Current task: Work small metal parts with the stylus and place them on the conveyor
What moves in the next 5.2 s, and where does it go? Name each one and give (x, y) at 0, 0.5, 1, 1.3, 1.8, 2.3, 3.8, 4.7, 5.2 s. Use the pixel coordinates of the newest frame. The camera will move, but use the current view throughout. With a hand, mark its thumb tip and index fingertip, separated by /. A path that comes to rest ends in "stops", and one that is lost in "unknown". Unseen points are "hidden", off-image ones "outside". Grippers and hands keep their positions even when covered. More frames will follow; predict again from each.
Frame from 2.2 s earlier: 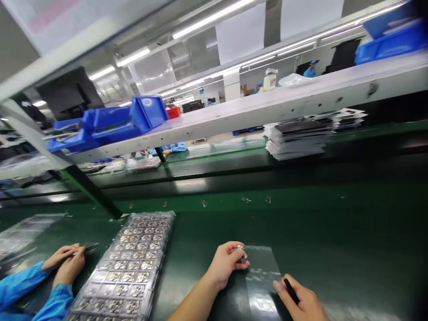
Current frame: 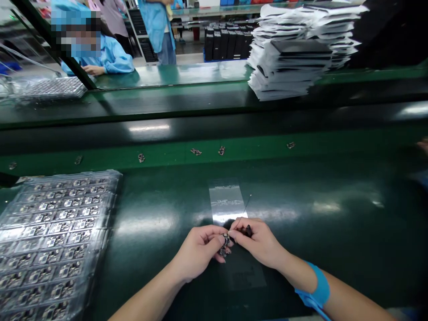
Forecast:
black stylus: (248, 232) (247, 234) (245, 235) (275, 222) (286, 275) (283, 272) (286, 262) (277, 258) (276, 256)
small metal part with thin wire: (225, 244) (225, 249) (223, 254) (227, 258) (246, 270) (244, 269) (237, 264) stops
left hand: (230, 235)/(234, 238) (232, 240)/(234, 247) (232, 243)/(230, 251) (236, 243)/(231, 251) (253, 257)/(246, 263) (252, 256)/(246, 262) (245, 248)/(242, 254) (241, 247)/(242, 254) (240, 246)/(242, 253)
right hand: (229, 230)/(232, 241) (228, 232)/(231, 243) (229, 234)/(232, 243) (263, 222)/(259, 238) (269, 275)/(265, 270) (267, 270)/(264, 269) (263, 259)/(262, 263) (255, 254)/(254, 258) (255, 253)/(253, 256)

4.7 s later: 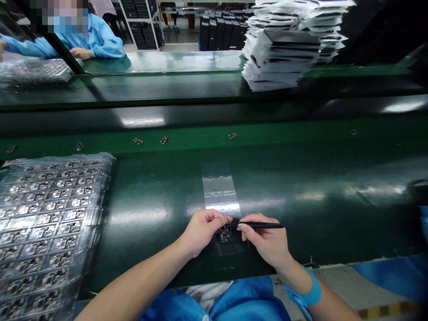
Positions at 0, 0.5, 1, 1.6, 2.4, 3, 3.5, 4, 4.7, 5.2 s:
black stylus: (259, 225) (259, 224) (258, 227) (245, 228) (245, 228) (254, 224) (254, 230) (250, 232) (255, 226) (253, 226)
small metal part with thin wire: (225, 233) (225, 232) (225, 232) (226, 229) (228, 234) (235, 233) (233, 232) (233, 234) (232, 239) (229, 241)
left hand: (229, 218)/(230, 225) (228, 218)/(230, 224) (229, 218)/(229, 224) (229, 215)/(229, 223) (233, 220)/(232, 228) (240, 229)/(241, 225) (237, 228)/(240, 222) (236, 228)/(243, 224) (242, 238)/(240, 240) (237, 243)/(235, 242)
right hand: (241, 224)/(240, 227) (241, 223)/(239, 225) (240, 226)/(239, 228) (235, 226)/(235, 237) (231, 226)/(235, 240) (240, 221)/(242, 234) (242, 227)/(242, 239) (239, 227)/(240, 240) (236, 222)/(238, 232) (237, 221)/(236, 231)

